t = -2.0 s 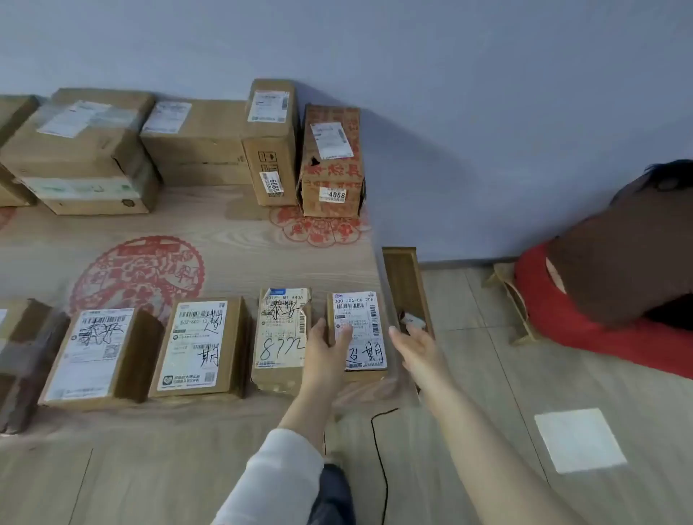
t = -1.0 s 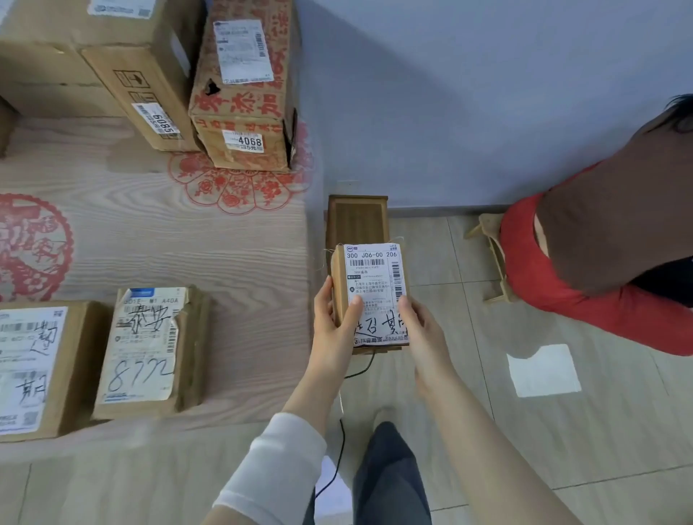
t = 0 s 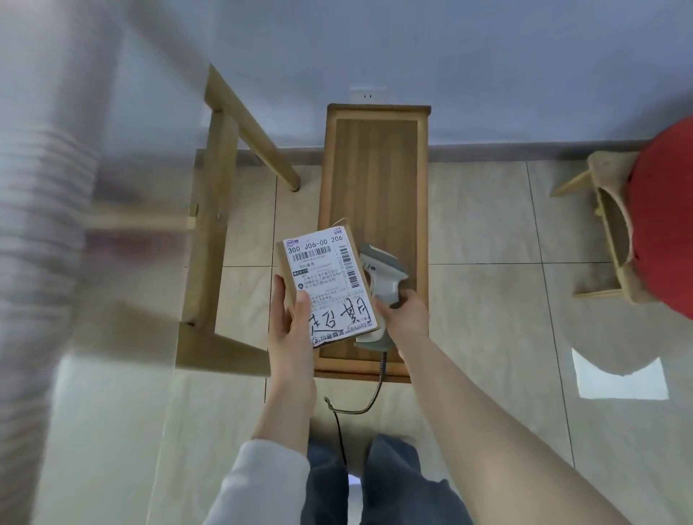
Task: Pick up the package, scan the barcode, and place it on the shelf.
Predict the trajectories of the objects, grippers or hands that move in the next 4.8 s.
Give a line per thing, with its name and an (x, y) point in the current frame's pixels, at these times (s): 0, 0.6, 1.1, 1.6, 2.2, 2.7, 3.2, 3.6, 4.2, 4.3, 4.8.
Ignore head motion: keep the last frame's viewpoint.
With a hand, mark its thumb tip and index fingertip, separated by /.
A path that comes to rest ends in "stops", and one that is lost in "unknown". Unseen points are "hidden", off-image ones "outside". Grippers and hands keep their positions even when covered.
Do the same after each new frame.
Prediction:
small brown box with white label: (328, 286) (327, 396) hidden hidden hidden hidden hidden hidden hidden hidden hidden
gray corded barcode scanner: (382, 290) (497, 426) hidden hidden hidden hidden hidden hidden hidden hidden hidden
left hand: (305, 293)/(282, 275) (214, 429)/(191, 305) unknown
right hand: (372, 299)/(386, 295) (469, 449)/(498, 430) unknown

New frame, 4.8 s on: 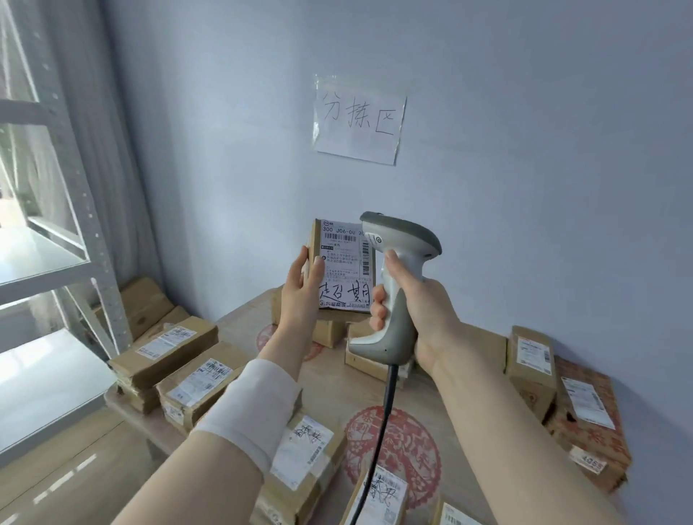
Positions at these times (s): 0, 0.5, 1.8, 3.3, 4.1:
small brown box with white label: (342, 266) (27, 191) outside outside outside
gray corded barcode scanner: (395, 284) (97, 189) (40, 221) (40, 223) (31, 241)
left hand: (320, 258)/(307, 245) (11, 184)/(9, 180) outside (30, 235)/(20, 220) (5, 264)/(15, 267)
right hand: (380, 250)/(374, 280) (71, 157)/(66, 187) (28, 213)/(28, 224) (29, 216)/(30, 228) (16, 231)/(15, 246)

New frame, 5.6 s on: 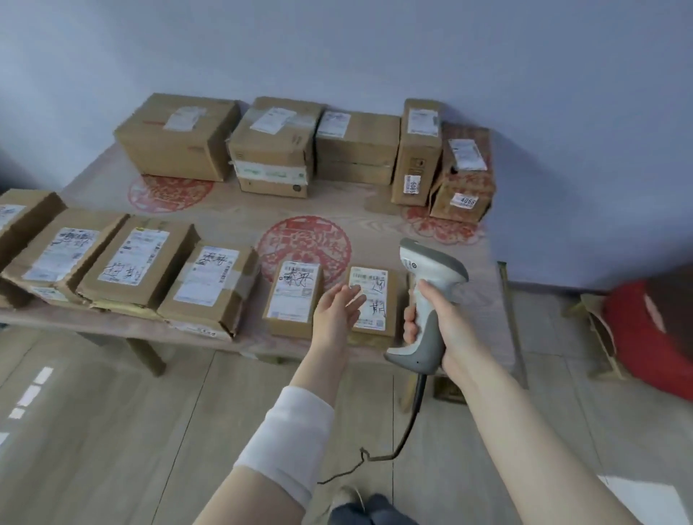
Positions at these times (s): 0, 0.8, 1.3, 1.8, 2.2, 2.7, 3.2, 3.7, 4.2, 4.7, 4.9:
taped box marked 8772: hidden (420, 310) (453, 284) (414, 201) (393, 181) (379, 174) (215, 116) outside outside outside outside
gray corded barcode scanner: (428, 303) (481, 325) (522, 307) (560, 211) (529, 193) (515, 186) (376, 87) outside outside outside outside
left hand: (347, 290)/(350, 283) (427, 313)/(404, 317) (466, 291)/(435, 289) (442, 222)/(395, 194) (415, 206)/(373, 171) (399, 198)/(355, 164) (217, 121)/(165, 109) outside outside unknown
right hand: (412, 283)/(407, 306) (461, 319)/(468, 326) (496, 299)/(501, 302) (564, 164)/(519, 197) (508, 138)/(483, 183) (487, 138)/(474, 177) (328, 57)/(322, 84) outside outside outside outside

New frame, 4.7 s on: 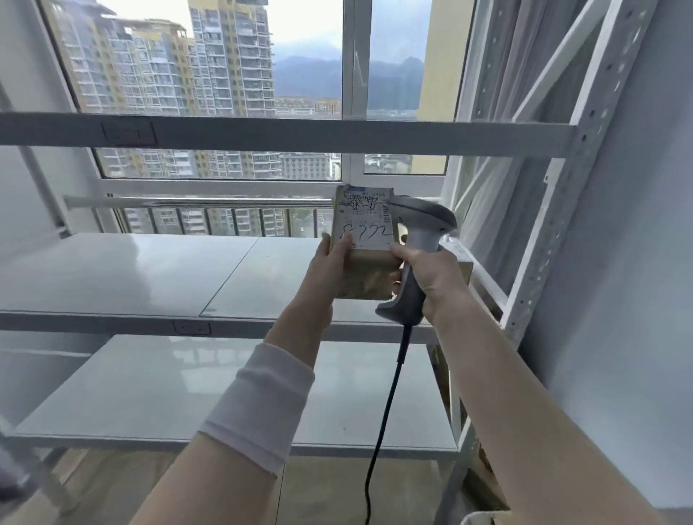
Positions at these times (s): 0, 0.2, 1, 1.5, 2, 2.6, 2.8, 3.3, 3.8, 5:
taped box marked 8772: (365, 240) (365, 253) (375, 291) (380, 288) (388, 265) (393, 258) (387, 254) stops
gray corded barcode scanner: (416, 258) (398, 261) (405, 289) (426, 277) (432, 282) (430, 280) (433, 287) (444, 400) outside hidden
left hand: (349, 233)/(341, 234) (347, 242)/(341, 244) (369, 277)/(361, 280) (388, 293)/(388, 266) (394, 268)/(394, 246) (402, 255)/(394, 227) (405, 254)/(400, 241) (397, 381)/(402, 377) outside unknown
right hand: (385, 245)/(391, 252) (375, 252)/(384, 255) (389, 281)/(393, 282) (414, 261)/(410, 272) (421, 267)/(417, 282) (420, 265)/(416, 280) (425, 273)/(419, 287) (428, 376)/(424, 392) outside unknown

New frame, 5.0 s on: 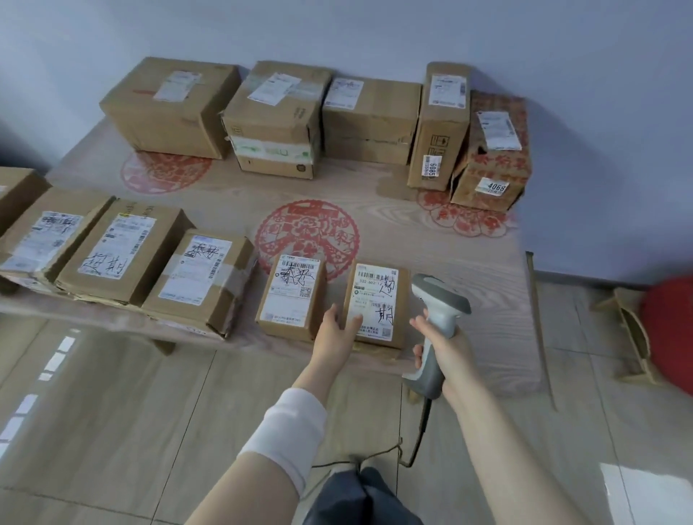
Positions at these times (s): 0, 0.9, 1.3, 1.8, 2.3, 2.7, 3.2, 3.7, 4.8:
wider brown box with handwritten label: (375, 306) (383, 248) (347, 181) (333, 157) (323, 155) (152, 113) outside outside outside
gray corded barcode scanner: (434, 333) (457, 284) (437, 200) (415, 186) (412, 183) (306, 138) outside outside outside
left hand: (359, 312)/(331, 301) (372, 267)/(342, 239) (347, 208)/(300, 168) (337, 188)/(289, 144) (328, 186)/(281, 140) (149, 147)/(103, 124) outside outside outside
right hand: (412, 318)/(417, 316) (433, 262)/(436, 267) (403, 160)/(398, 183) (371, 144)/(373, 183) (368, 141)/(368, 175) (251, 107)/(269, 121) outside outside outside

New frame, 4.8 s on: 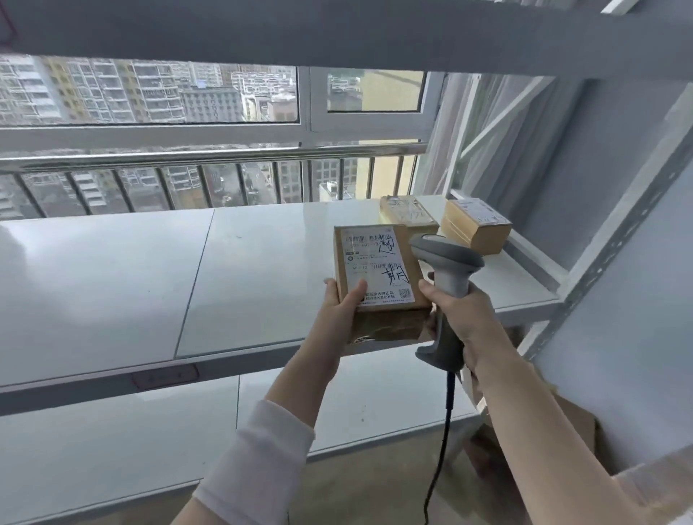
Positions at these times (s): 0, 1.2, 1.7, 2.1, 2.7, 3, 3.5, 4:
wider brown box with handwritten label: (379, 279) (356, 262) (350, 243) (347, 228) (338, 229) (338, 229) hidden hidden
gray corded barcode scanner: (446, 298) (417, 262) (432, 243) (439, 247) (471, 263) (612, 372) hidden hidden
left hand: (366, 280)/(356, 275) (379, 282)/(366, 235) (365, 264)/(362, 229) (359, 247)/(357, 217) (410, 213)/(395, 176) (547, 316)/(534, 297) outside unknown
right hand: (418, 279)/(425, 287) (399, 240)/(399, 252) (417, 220)/(412, 231) (425, 224)/(421, 233) (457, 240)/(452, 250) (590, 334)/(572, 356) unknown

